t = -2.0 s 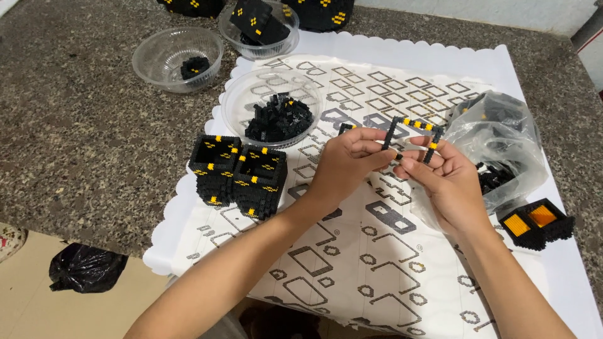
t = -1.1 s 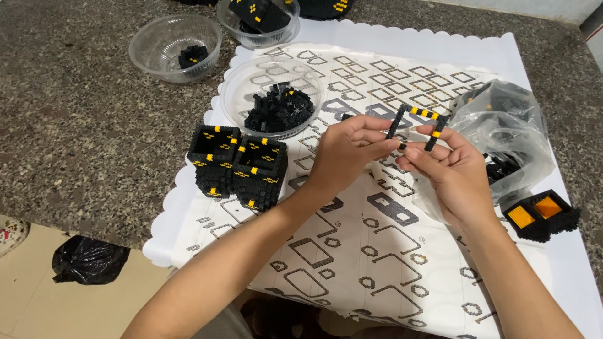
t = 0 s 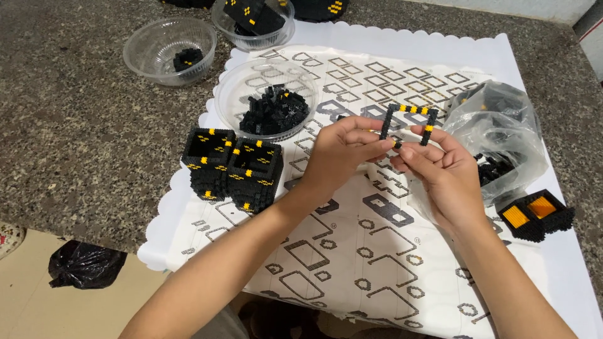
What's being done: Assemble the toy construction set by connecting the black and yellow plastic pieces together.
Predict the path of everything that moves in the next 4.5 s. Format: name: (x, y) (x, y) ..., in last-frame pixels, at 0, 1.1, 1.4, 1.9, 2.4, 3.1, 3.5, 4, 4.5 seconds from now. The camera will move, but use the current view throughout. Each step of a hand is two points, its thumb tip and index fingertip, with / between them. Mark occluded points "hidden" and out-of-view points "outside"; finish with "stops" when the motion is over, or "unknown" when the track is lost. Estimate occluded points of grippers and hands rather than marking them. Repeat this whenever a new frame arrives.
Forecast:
black and yellow square brick frame: (407, 126) (407, 126) (407, 126) (408, 126) (409, 128) (412, 126) (412, 126) (407, 129) (401, 145)
left hand: (391, 146)/(384, 130) (389, 146)/(384, 129) (387, 145)/(382, 128) (390, 146)/(383, 129) (398, 152)/(388, 128) (392, 142)/(388, 131) (391, 142)/(388, 131) (391, 144)/(384, 126) (384, 159)/(377, 136)

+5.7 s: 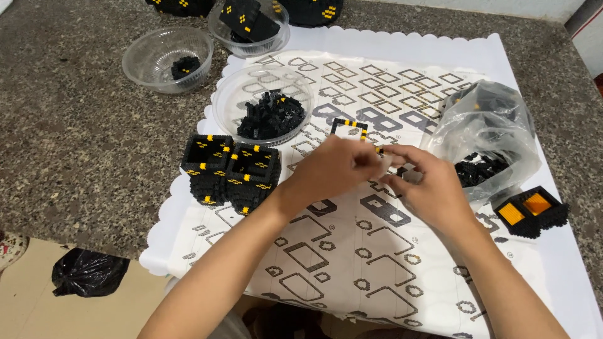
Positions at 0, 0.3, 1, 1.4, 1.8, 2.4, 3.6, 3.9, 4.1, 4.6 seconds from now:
black and yellow square brick frame: (384, 160) (386, 163) (384, 168) (381, 164) (384, 161) (380, 162) (371, 171) stops
small white plastic tool: (384, 164) (386, 162) (389, 154) (378, 149) (384, 156) (380, 157) (378, 145) (378, 139) (376, 138) (382, 151)
left hand: (380, 170)/(376, 175) (381, 167)/(380, 171) (383, 157)/(383, 161) (379, 149)/(370, 159) (382, 161)/(375, 166) (378, 163)/(374, 166) (377, 150)/(369, 157) (378, 140)/(368, 151) (373, 138)/(366, 148) (383, 153)/(376, 159)
right hand: (385, 182)/(382, 151) (387, 181)/(382, 152) (385, 183)/(384, 152) (398, 178)/(402, 140) (395, 177)/(399, 140) (397, 179)/(396, 142) (392, 185)/(388, 145) stops

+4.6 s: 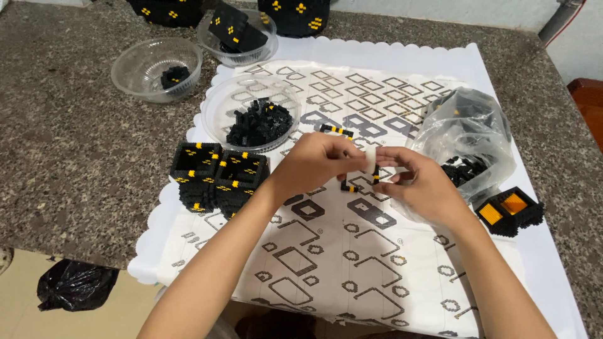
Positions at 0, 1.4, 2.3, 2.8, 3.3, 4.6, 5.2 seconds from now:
small white plastic tool: (370, 158) (342, 131) (353, 152) (359, 165) (360, 164) hidden hidden
clear plastic bag of black bricks: (464, 158) (464, 158) (464, 158) (443, 163) (453, 160) (436, 159) (444, 158)
left hand: (371, 161)/(365, 166) (336, 144)/(336, 129) (350, 155)/(353, 147) (352, 158)/(353, 153) (350, 157)/(354, 154) (351, 159)/(353, 156) (355, 159)/(355, 156)
right hand: (378, 192)/(376, 154) (383, 192)/(377, 157) (384, 185)/(379, 146) (466, 130)/(465, 121) (489, 157)/(479, 111) (409, 172)/(436, 118) (440, 158)/(447, 123)

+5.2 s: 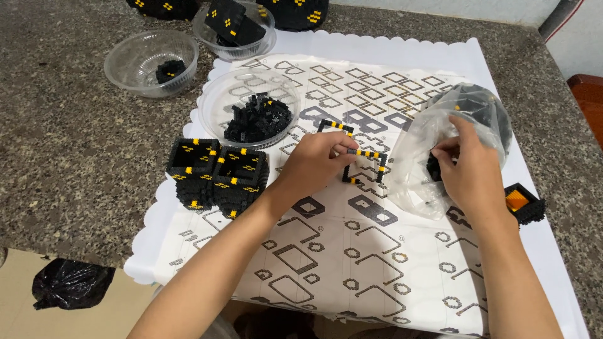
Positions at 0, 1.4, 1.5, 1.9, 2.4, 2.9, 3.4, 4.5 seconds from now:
black and yellow square brick frame: (365, 168) (371, 152) (372, 152) (379, 157) (387, 148) stops
left hand: (356, 154)/(356, 152) (355, 139)/(359, 136) (356, 142)/(357, 134) (361, 149)/(365, 139) (375, 166)/(377, 124) (370, 160)/(374, 124) (371, 162)/(376, 125) (375, 162)/(380, 125)
right hand: (442, 153)/(449, 119) (401, 175)/(395, 142) (394, 180)/(389, 148) (374, 185)/(373, 153) (381, 172)/(382, 147) (384, 171)/(384, 151) (387, 169)/(384, 151) (390, 168)/(386, 152)

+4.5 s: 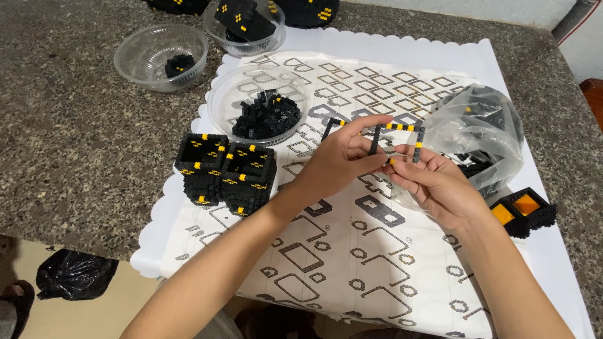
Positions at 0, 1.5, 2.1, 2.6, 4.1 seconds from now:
black and yellow square brick frame: (397, 143) (395, 147) (394, 149) (383, 151) (378, 171)
left hand: (384, 160)/(390, 122) (381, 160)/(388, 125) (381, 163)/(390, 128) (372, 164)/(380, 128) (375, 173)/(365, 180)
right hand: (398, 167)/(394, 150) (397, 168)/(393, 154) (395, 168)/(392, 155) (395, 172)/(394, 144) (394, 185)/(393, 151)

